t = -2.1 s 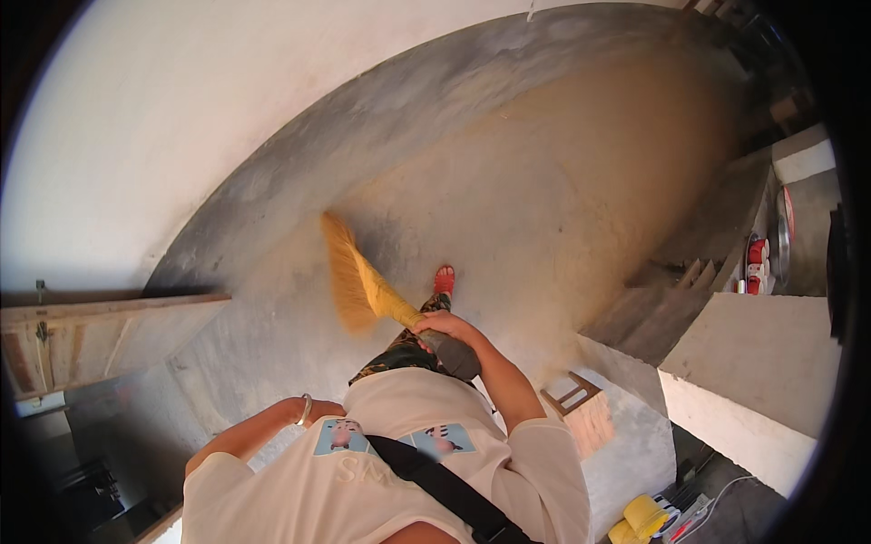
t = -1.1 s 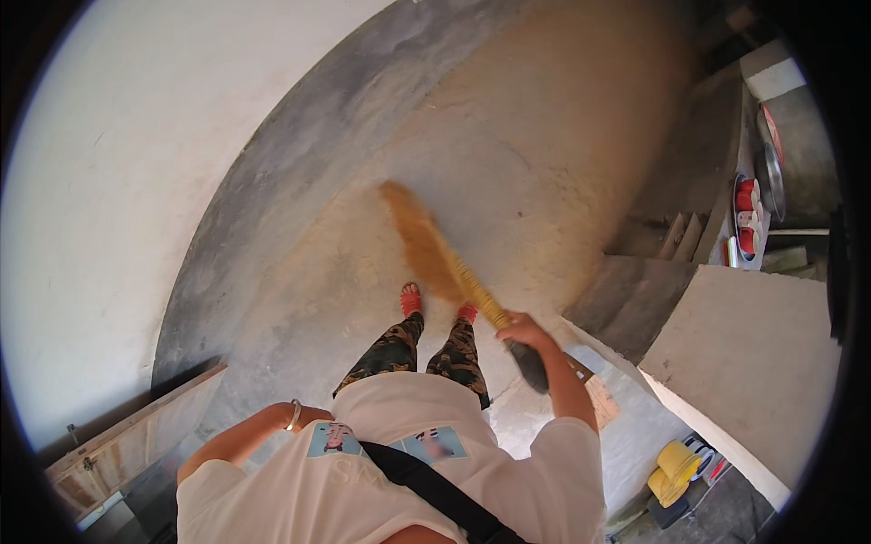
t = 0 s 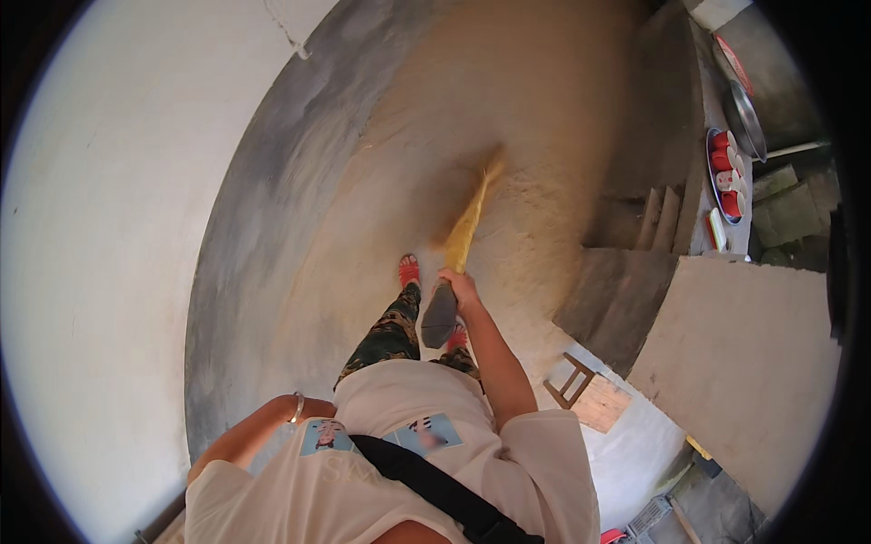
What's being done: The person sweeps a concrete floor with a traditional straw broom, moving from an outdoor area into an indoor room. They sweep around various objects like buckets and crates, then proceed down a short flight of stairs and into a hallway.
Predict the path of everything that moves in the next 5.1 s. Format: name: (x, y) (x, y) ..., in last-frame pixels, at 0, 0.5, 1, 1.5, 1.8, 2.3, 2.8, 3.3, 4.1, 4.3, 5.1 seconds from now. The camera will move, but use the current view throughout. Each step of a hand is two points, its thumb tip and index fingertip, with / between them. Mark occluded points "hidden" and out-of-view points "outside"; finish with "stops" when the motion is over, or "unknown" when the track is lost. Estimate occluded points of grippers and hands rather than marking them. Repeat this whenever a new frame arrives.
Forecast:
straw broom with dark handle grip: (464, 231) (497, 210) (523, 129) (537, 127) (517, 85) (417, 168) (458, 107) (461, 134) (531, 96) (564, 73) (487, 44)
left hand: (319, 436)/(323, 428) (283, 375)/(286, 368) (314, 311)/(316, 302) (407, 288)/(408, 288) (427, 277)/(430, 276) (429, 302)/(426, 298) (431, 323)/(429, 318) (455, 282)/(451, 280) (529, 210)/(519, 213) unknown
right hand: (443, 270)/(445, 269) (452, 244)/(457, 244) (511, 167)/(509, 168) (517, 154)/(517, 158) (536, 132)/(534, 134) (492, 188)/(485, 192) (497, 132)/(499, 139) (517, 160)/(516, 160) (582, 126)/(573, 127) (585, 101)/(584, 101) (530, 51)/(531, 59)

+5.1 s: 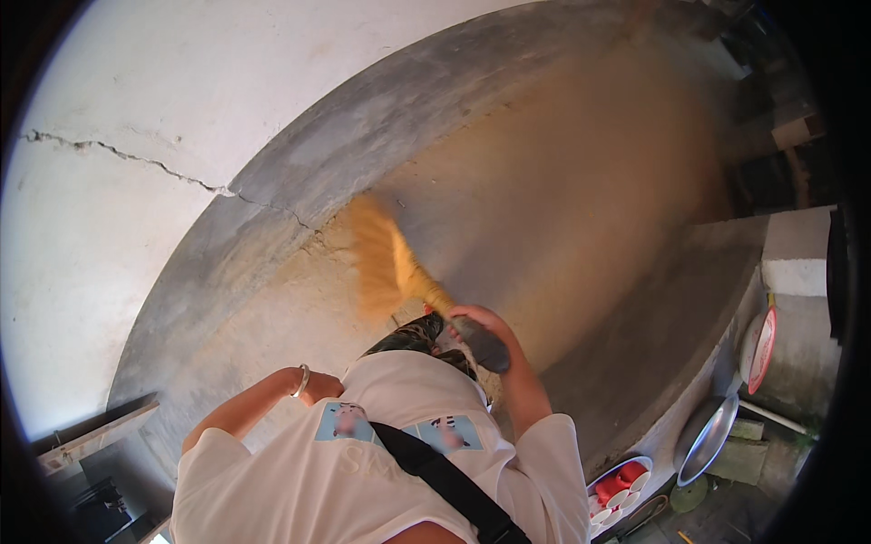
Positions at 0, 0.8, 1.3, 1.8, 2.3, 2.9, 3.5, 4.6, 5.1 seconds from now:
straw broom with dark handle grip: (410, 276) (467, 208) (515, 192) (557, 184) (596, 205) (543, 119) (557, 104) (592, 256) (645, 211)
left hand: (328, 416)/(331, 406) (377, 381)/(377, 374) (412, 371)/(409, 363) (424, 369)/(420, 360) (442, 335)/(437, 328) (451, 206)/(452, 207) (443, 114)/(444, 122) (577, 171)/(573, 187) (611, 207)/(610, 203)
right hand: (453, 312)/(452, 317) (487, 248)/(477, 260) (535, 228)/(532, 233) (560, 241)/(560, 229) (596, 241)/(595, 236) (552, 145)/(545, 149) (551, 128)/(549, 129) (554, 209)/(546, 210) (607, 199)/(600, 205)

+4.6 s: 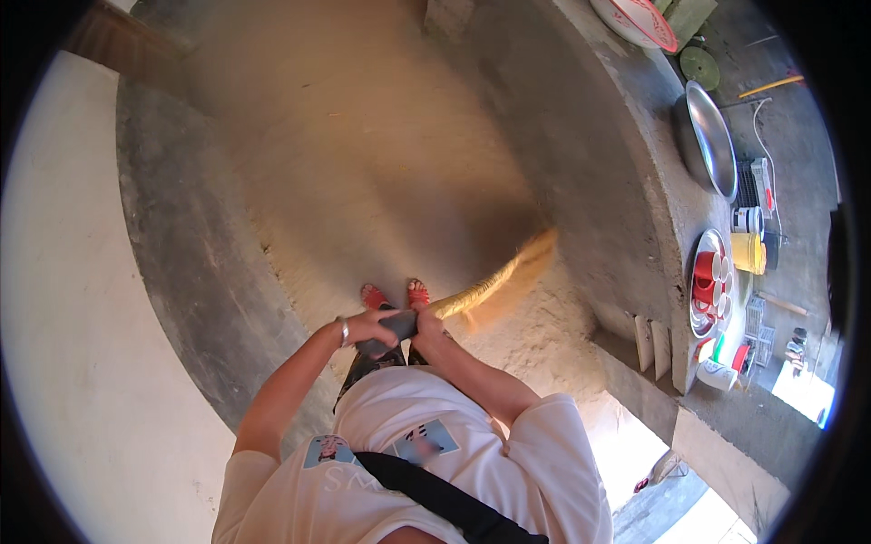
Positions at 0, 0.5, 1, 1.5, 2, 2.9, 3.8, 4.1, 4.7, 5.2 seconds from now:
straw broom with dark handle grip: (483, 288) (433, 177) (433, 261) (327, 165) (316, 190) (420, 140) (380, 68) (352, 3) (351, 1) outside
left hand: (395, 345)/(403, 317) (434, 274)/(423, 256) (363, 344)/(362, 305) (312, 289)/(296, 249) (278, 293)/(269, 262) (353, 173)/(359, 166) (323, 130)/(324, 132) (318, 102)/(320, 104) (351, 102)/(348, 103) (402, 77)/(394, 77)
right hand: (415, 303)/(414, 307) (409, 229)/(414, 235) (369, 294)/(372, 300) (306, 235)/(310, 239) (282, 256)/(285, 259) (369, 168)/(367, 174) (372, 108)/(382, 106) (359, 32)/(365, 35) (368, 12)/(369, 17) (411, 14)/(413, 20)

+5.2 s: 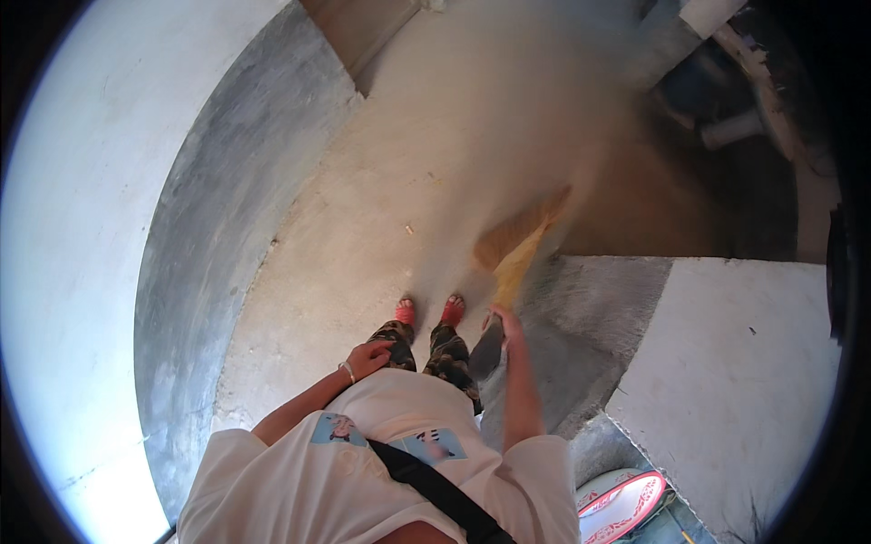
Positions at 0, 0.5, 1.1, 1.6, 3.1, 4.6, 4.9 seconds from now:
straw broom with dark handle grip: (513, 265) (384, 295) (430, 243) (426, 267) (374, 167) (406, 74) (467, 52)
left hand: (386, 357)/(390, 343) (392, 376)/(395, 365) (385, 384)/(387, 373) (400, 350)/(401, 339) (374, 246)/(377, 236) (399, 138)/(400, 136) (392, 116)/(396, 112)
right hand: (494, 306)/(490, 309) (423, 363)/(426, 356) (442, 307)/(447, 296) (468, 307)/(471, 307) (403, 208)/(408, 210) (420, 90)/(419, 94) (467, 70)/(472, 72)

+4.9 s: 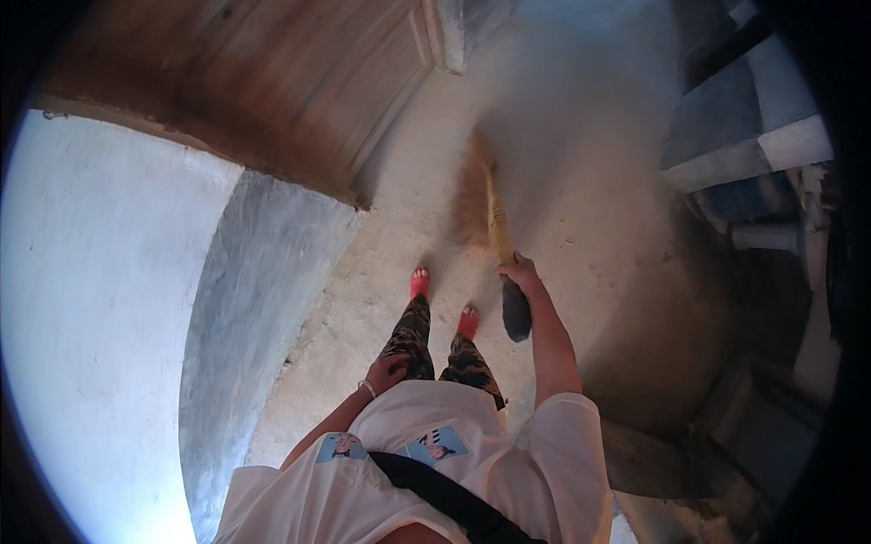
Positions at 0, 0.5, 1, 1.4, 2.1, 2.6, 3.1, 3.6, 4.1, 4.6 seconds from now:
straw broom with dark handle grip: (497, 228) (405, 171) (501, 149) (544, 257) (534, 249) (507, 257) (597, 320) (616, 328) (643, 393) (703, 327)
left hand: (404, 370)/(407, 357) (368, 302)/(375, 290) (379, 272)/(387, 269) (420, 323)/(433, 282) (435, 304)/(451, 269) (393, 271)/(405, 243) (479, 309)/(511, 281) (570, 279)/(568, 275) (603, 280)/(603, 276) (658, 260)/(655, 260)
right hand: (494, 269)/(500, 258) (408, 207)/(412, 205) (465, 186)/(486, 185) (461, 278)/(483, 295) (466, 255)/(475, 260) (424, 241)/(430, 249) (527, 285)/(536, 297) (584, 313)/(584, 316) (621, 386)/(625, 394) (685, 343)/(681, 338)

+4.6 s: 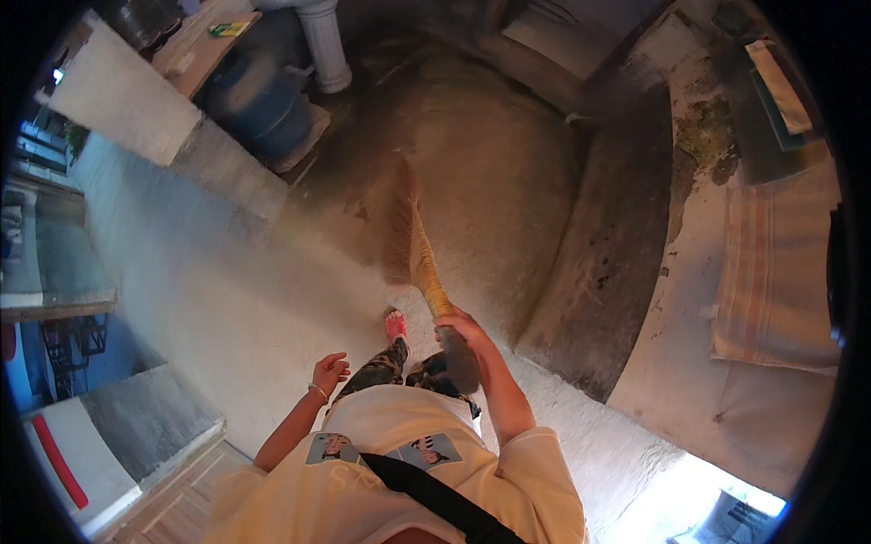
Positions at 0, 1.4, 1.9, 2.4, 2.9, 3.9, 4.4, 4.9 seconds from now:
straw broom with dark handle grip: (423, 267) (494, 104) (441, 98) (353, 213) (336, 246) (210, 245) (198, 248) (282, 319)
left hand: (342, 363)/(344, 356) (412, 246)/(410, 243) (422, 255)/(419, 254) (418, 310)/(411, 305) (413, 353)/(405, 347) (370, 301)/(365, 302) (354, 264)/(351, 267) (378, 253)/(374, 257)
right hand: (437, 324)/(437, 308) (495, 131)/(498, 125) (493, 129)/(485, 110) (407, 235)/(396, 211) (375, 264)/(378, 265) (230, 236)/(238, 237) (219, 227)/(225, 228) (285, 251)/(288, 257)

